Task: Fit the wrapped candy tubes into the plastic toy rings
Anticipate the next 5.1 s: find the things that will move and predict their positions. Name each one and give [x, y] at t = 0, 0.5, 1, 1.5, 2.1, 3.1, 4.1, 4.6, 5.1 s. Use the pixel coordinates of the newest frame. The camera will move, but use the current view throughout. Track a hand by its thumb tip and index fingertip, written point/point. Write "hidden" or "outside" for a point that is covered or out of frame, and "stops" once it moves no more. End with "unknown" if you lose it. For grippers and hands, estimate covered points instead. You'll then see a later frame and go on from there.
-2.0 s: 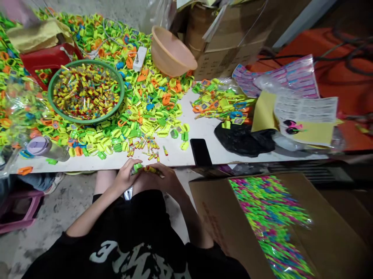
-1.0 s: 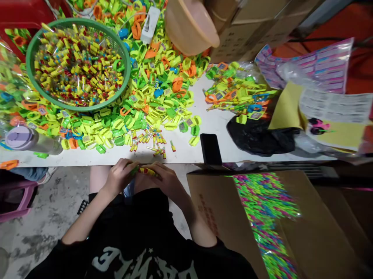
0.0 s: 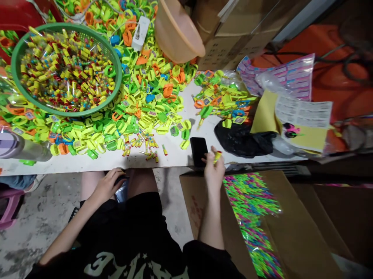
bunch of wrapped candy tubes: [217, 157] [148, 143] hidden hidden hidden hidden [187, 141] [203, 143] [193, 138]
left hand: [124, 181]/[126, 176] [122, 181]/[125, 178] [116, 184]/[118, 182] [116, 186]/[118, 185] [117, 189]/[120, 188] [118, 189]/[121, 188] [134, 187]/[135, 187] [163, 175]/[163, 177] unknown
right hand: [206, 154]/[202, 150] [148, 143]/[149, 145] [144, 143]/[147, 143] [129, 141]/[132, 141] [131, 139]/[135, 141] [139, 141]/[141, 138] [185, 137]/[183, 139] [198, 139]/[195, 142] [192, 139]/[191, 141]

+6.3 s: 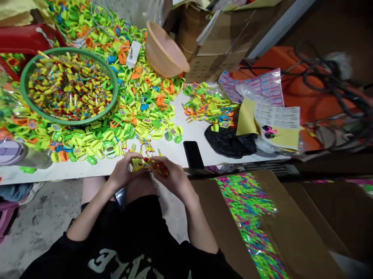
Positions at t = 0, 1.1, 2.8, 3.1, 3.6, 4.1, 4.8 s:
bunch of wrapped candy tubes: [157, 166] [151, 177] [208, 133] [249, 117] [213, 128] [162, 121] [124, 172]
yellow toy ring: [138, 164] [136, 177] hidden hidden hidden hidden hidden
left hand: [145, 168]/[142, 157] [139, 178]/[140, 174] unknown
right hand: [154, 171]/[149, 160] [149, 182]/[140, 171] [199, 134]/[195, 134] [241, 111]/[241, 114] [203, 128]/[203, 128] [161, 126]/[160, 121] [118, 178]/[120, 173]

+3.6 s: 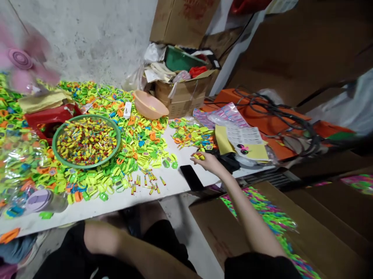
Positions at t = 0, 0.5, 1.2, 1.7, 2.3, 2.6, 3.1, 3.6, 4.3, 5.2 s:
bunch of wrapped candy tubes: [199, 157] [161, 154] [136, 204] [128, 191] [135, 193] [138, 200] [139, 206] [141, 206] [140, 201] [140, 197]
green toy ring: [119, 187] [119, 187] [119, 187] [119, 188] [118, 192] [123, 202] [121, 207] [126, 210] [124, 208] [126, 207]
right hand: [191, 158]/[192, 157] [161, 158]/[159, 154] [132, 210]/[132, 206] [124, 194]/[121, 183] [128, 197]/[128, 193] [131, 206]/[129, 199] [132, 211]/[130, 206] [133, 212]/[134, 207] [128, 208]/[132, 208] [129, 203]/[134, 205]

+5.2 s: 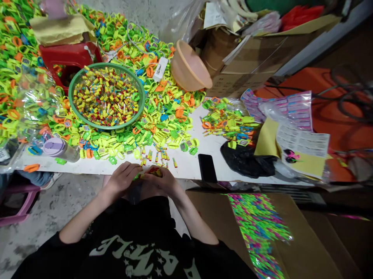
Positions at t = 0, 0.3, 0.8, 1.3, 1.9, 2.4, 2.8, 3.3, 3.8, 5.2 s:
bunch of wrapped candy tubes: [155, 172] [155, 172] [173, 172] [186, 162] [154, 169] [151, 176] [151, 181] [152, 178] [150, 180] [151, 183]
green toy ring: [136, 177] [139, 176] [158, 174] hidden hidden hidden hidden hidden hidden hidden
green toy ring: [112, 160] [112, 160] [112, 160] [113, 162] [120, 166] [133, 169] [138, 181] [135, 170] [135, 171] [143, 177]
left hand: [140, 177]/[143, 171] [139, 177]/[141, 176] [133, 178]/[134, 165] [111, 162]/[113, 160] [127, 166]/[122, 163] [140, 170]/[143, 163] [142, 182]/[146, 174] [141, 175]/[137, 167] [139, 173]/[135, 165] [138, 176]/[138, 169]
right hand: [142, 175]/[146, 177] [143, 174]/[147, 177] [168, 172]/[169, 172] [181, 159]/[180, 157] [148, 170]/[148, 168] [143, 178]/[139, 171] [146, 181]/[139, 174] [148, 181]/[143, 171] [145, 180]/[142, 172] [147, 183]/[143, 179]

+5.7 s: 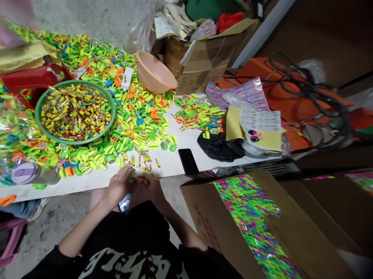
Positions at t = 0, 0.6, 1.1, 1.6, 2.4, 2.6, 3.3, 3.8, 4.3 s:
bunch of wrapped candy tubes: [144, 181] [161, 183] [221, 158] [191, 167] [167, 166] [161, 168] [161, 172] [168, 173] [167, 176]
green toy ring: [132, 179] [151, 180] [219, 128] hidden hidden hidden hidden hidden hidden
green toy ring: [173, 147] [173, 147] [173, 147] [176, 143] [148, 164] [143, 165] [144, 171] [147, 171] [148, 173]
left hand: [133, 180]/[135, 172] [155, 181]/[157, 180] [172, 152]/[178, 151] [182, 144]/[181, 143] [157, 167]/[150, 162] [152, 170]/[147, 161] [150, 174]/[152, 170] [155, 173]/[157, 168] [156, 177]/[158, 170]
right hand: [136, 179]/[136, 181] [158, 182]/[154, 182] [213, 152]/[207, 153] [187, 165]/[185, 161] [162, 166]/[158, 162] [156, 168]/[153, 165] [156, 171]/[152, 173] [163, 172]/[156, 171] [163, 174]/[155, 171]

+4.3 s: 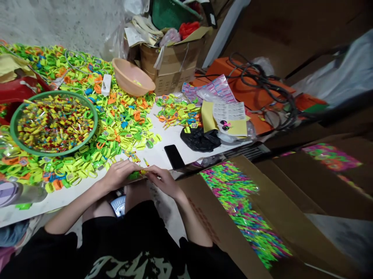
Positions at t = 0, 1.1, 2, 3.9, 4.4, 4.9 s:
right hand: [146, 174]/[140, 172] [146, 169]/[146, 174] [141, 170]/[144, 178] [186, 98]/[186, 98] [161, 117]/[162, 113] [163, 123]/[158, 120]

